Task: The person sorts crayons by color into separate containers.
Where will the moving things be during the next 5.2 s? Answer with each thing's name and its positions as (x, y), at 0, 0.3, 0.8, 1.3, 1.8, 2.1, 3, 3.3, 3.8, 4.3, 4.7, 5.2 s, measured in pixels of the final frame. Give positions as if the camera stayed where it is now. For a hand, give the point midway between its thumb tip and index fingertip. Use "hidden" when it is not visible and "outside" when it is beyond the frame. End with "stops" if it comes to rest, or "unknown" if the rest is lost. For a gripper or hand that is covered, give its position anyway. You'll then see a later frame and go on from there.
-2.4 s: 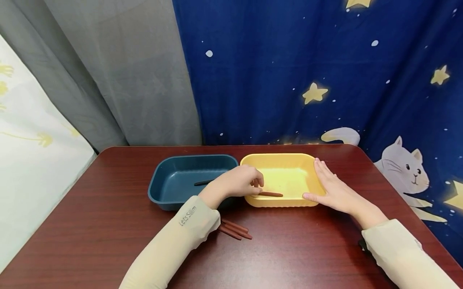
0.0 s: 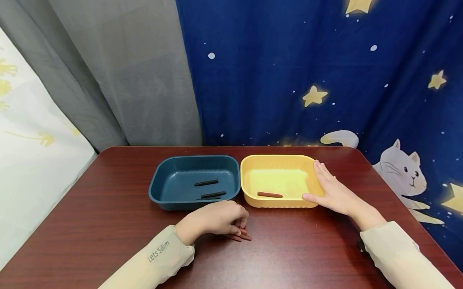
brown crayon: (239, 229) (239, 228) (246, 222) (259, 209) (270, 196) (271, 191) (268, 188) stops
left hand: (236, 233) (238, 232) (245, 227) (259, 214) (269, 200) (270, 195) (266, 193) (266, 190) (265, 188) (262, 195) (252, 209) (242, 228)

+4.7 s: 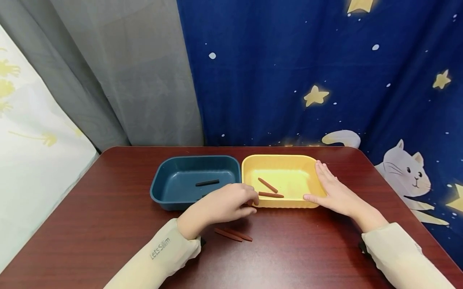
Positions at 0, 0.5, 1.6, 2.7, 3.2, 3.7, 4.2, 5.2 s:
brown crayon: (239, 234) (239, 234) (239, 235) (248, 226) (256, 216) (265, 201) (272, 188) (270, 187)
left hand: (253, 210) (243, 229) (234, 240) (244, 231) (253, 220) (262, 204) (269, 192) (264, 188)

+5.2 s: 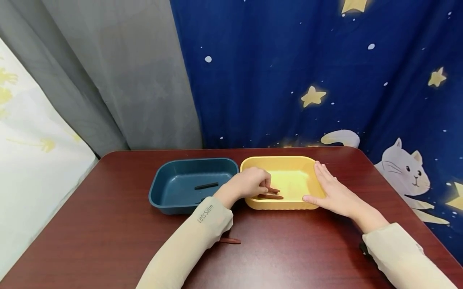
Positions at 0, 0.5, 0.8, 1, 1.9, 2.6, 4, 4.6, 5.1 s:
brown crayon: (227, 240) (227, 240) (227, 240) (227, 240) (227, 240) (227, 240) (236, 231) (248, 219) (260, 203)
left hand: (262, 190) (258, 191) (254, 196) (254, 201) (240, 217) (230, 240) (231, 234) (245, 221) (256, 205)

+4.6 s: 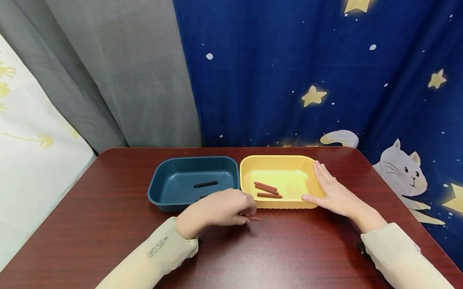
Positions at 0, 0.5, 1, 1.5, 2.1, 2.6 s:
brown crayon: (248, 218) (260, 202) (267, 187) (268, 186) (271, 190) (271, 189)
left hand: (244, 220) (256, 204) (262, 190) (263, 189) (261, 188) (249, 185)

